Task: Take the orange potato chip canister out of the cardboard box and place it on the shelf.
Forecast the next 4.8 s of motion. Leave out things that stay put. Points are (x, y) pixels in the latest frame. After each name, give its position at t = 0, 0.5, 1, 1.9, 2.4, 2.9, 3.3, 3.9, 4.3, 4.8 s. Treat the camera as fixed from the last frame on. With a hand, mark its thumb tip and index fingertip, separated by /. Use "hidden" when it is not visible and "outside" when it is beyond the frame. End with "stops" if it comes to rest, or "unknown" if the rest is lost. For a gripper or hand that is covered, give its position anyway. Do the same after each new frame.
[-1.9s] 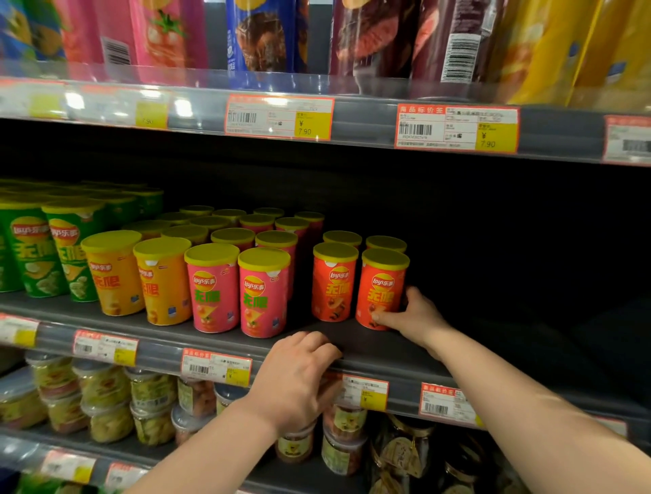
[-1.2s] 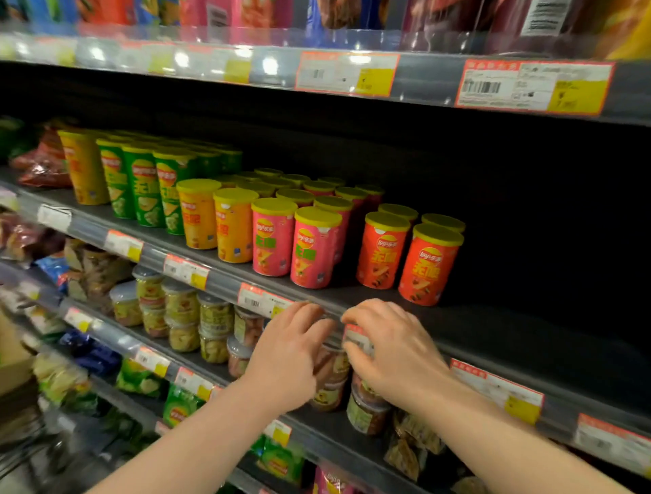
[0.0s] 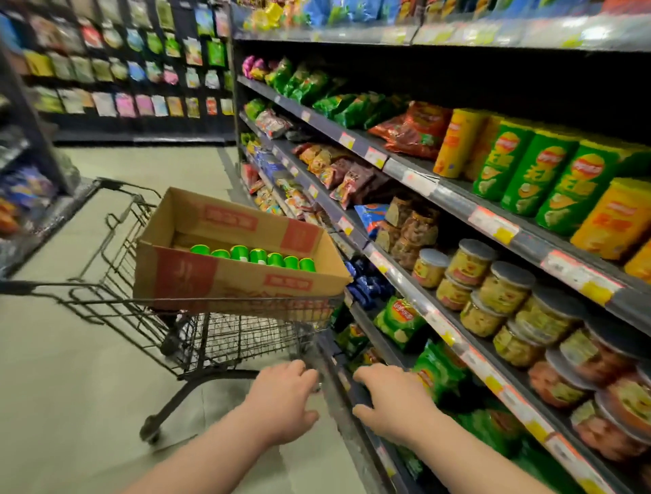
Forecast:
orange chip canister: hidden hidden (307, 283) (307, 283) (307, 283) (306, 283) (299, 294) (257, 266) (232, 252) (232, 253)
left hand: (318, 408)/(313, 376) (234, 388)/(234, 359) (243, 315)/(238, 300) (274, 262)/(271, 253) (262, 264)/(260, 261) (264, 277)/(264, 275) (270, 285)/(269, 285) (267, 265)/(255, 263) (242, 247)/(226, 257) (241, 247)/(226, 257)
right hand: (354, 401)/(359, 386) (273, 377)/(274, 355) (272, 301)/(271, 291) (305, 267)/(305, 264) (306, 272)/(309, 273) (301, 286)/(313, 283) (289, 293)/(307, 292) (264, 259)/(266, 267) (248, 265)/(264, 264) (246, 267)/(262, 264)

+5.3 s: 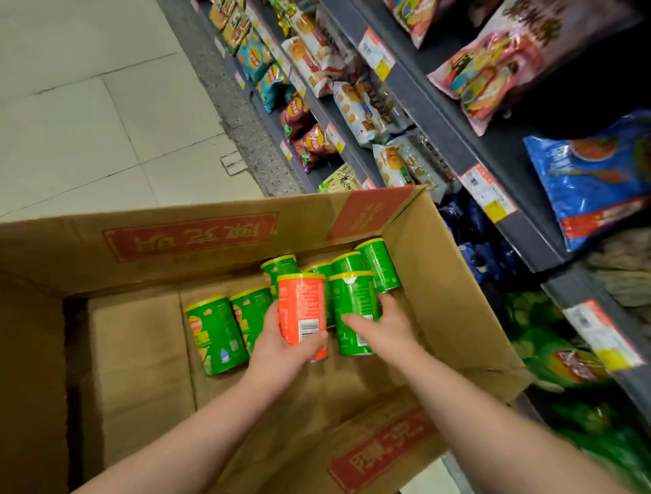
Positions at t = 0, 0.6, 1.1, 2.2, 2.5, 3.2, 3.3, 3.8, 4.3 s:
orange chip canister: (303, 314) (469, 361) outside hidden hidden hidden hidden hidden hidden
green chip canister: (356, 312) (517, 392) outside hidden hidden hidden hidden hidden hidden
left hand: (333, 338)/(297, 299) (515, 425)/(464, 339) outside unknown
right hand: (345, 316)/(365, 296) (511, 395)/(539, 372) outside unknown

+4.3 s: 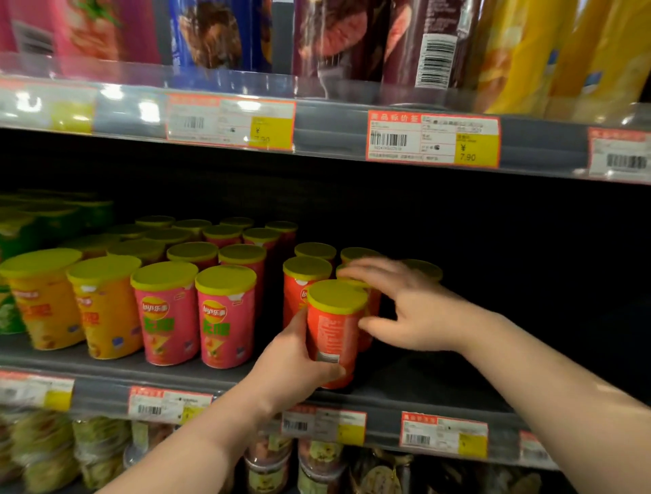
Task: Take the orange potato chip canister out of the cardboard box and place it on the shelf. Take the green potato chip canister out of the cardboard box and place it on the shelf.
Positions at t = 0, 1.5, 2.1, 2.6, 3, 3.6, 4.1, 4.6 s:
left hand: (347, 366)/(330, 312) (323, 399)/(281, 394) (323, 397)/(281, 390) outside/(245, 445) outside unknown
right hand: (351, 318)/(330, 262) (315, 323)/(311, 270) (322, 327)/(317, 270) (297, 458)/(291, 407) outside unknown

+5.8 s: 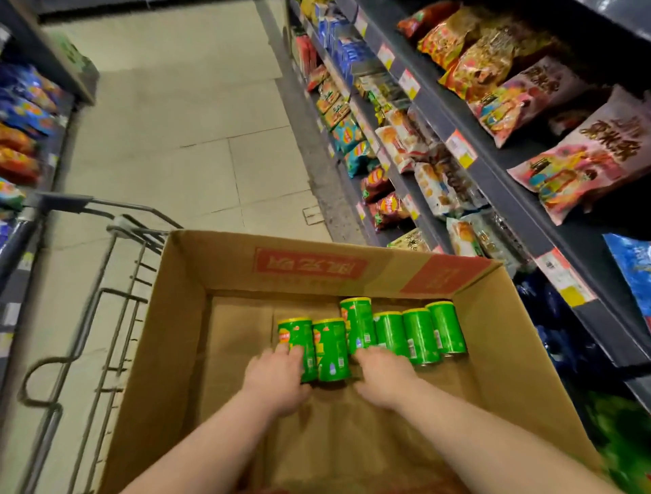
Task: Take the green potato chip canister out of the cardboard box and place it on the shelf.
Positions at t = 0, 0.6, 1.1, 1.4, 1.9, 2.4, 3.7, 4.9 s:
green chip canister: (296, 346) (294, 352) (289, 358) (324, 353) (444, 371) outside hidden hidden
green chip canister: (331, 349) (327, 346) (324, 352) (362, 354) (495, 394) outside hidden hidden
left hand: (312, 380)/(300, 343) (306, 362)/(286, 353) (305, 369)/(276, 359) (339, 365)/(306, 347) (463, 395)/(428, 352) outside unknown
right hand: (356, 381)/(357, 358) (320, 364)/(344, 338) (313, 368)/(339, 344) (358, 368)/(377, 346) (469, 404)/(505, 387) outside unknown

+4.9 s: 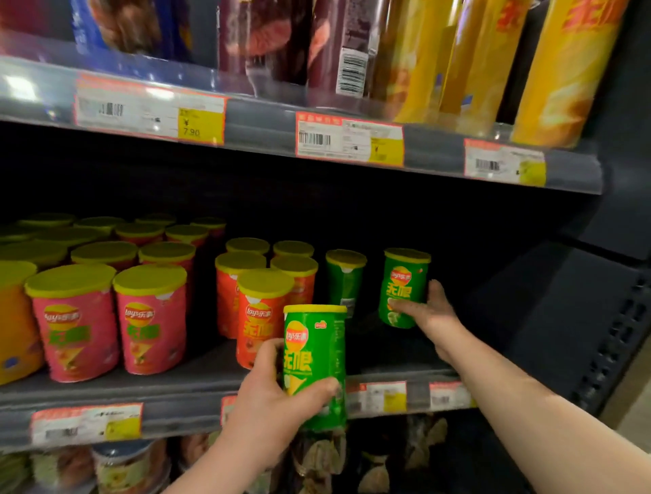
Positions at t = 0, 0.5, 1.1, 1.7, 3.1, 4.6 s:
green chip canister: (344, 282) (344, 282) (348, 285) (347, 284) (387, 255) (387, 255)
green chip canister: (314, 366) (325, 357) (330, 366) (325, 367) (346, 345) (340, 288)
green chip canister: (404, 287) (393, 286) (396, 296) (396, 296) (386, 285) (380, 297)
left hand: (337, 392)/(305, 348) (335, 369)/(311, 348) (352, 386)/(314, 350) (350, 389)/(307, 347) (370, 361)/(333, 328) (353, 404)/(339, 384)
right hand: (388, 304)/(409, 283) (381, 307)/(389, 281) (349, 279)/(323, 237) (338, 273)/(330, 230) (365, 249)/(364, 240) (344, 289)/(333, 247)

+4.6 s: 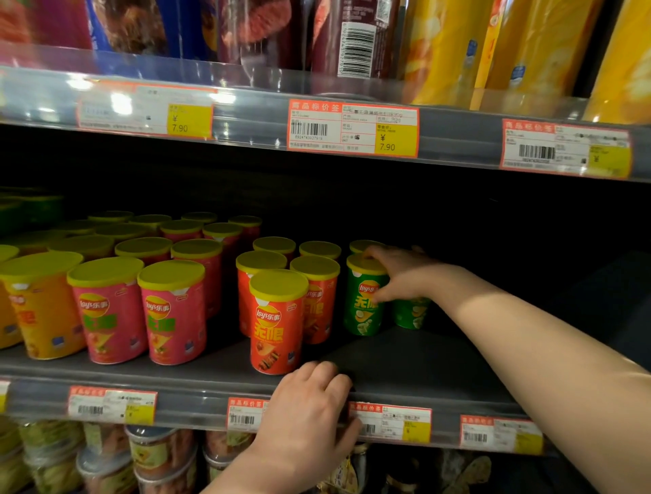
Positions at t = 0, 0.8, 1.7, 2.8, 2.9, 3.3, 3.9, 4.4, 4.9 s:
green chip canister: (411, 309) (412, 290) (412, 288) (429, 360) (429, 360) hidden hidden hidden hidden
left hand: (363, 428)/(353, 401) (363, 431)/(352, 400) (364, 427)/(349, 393) outside outside unknown
right hand: (370, 296)/(361, 250) (410, 292)/(405, 240) (414, 287)/(405, 250) outside outside unknown

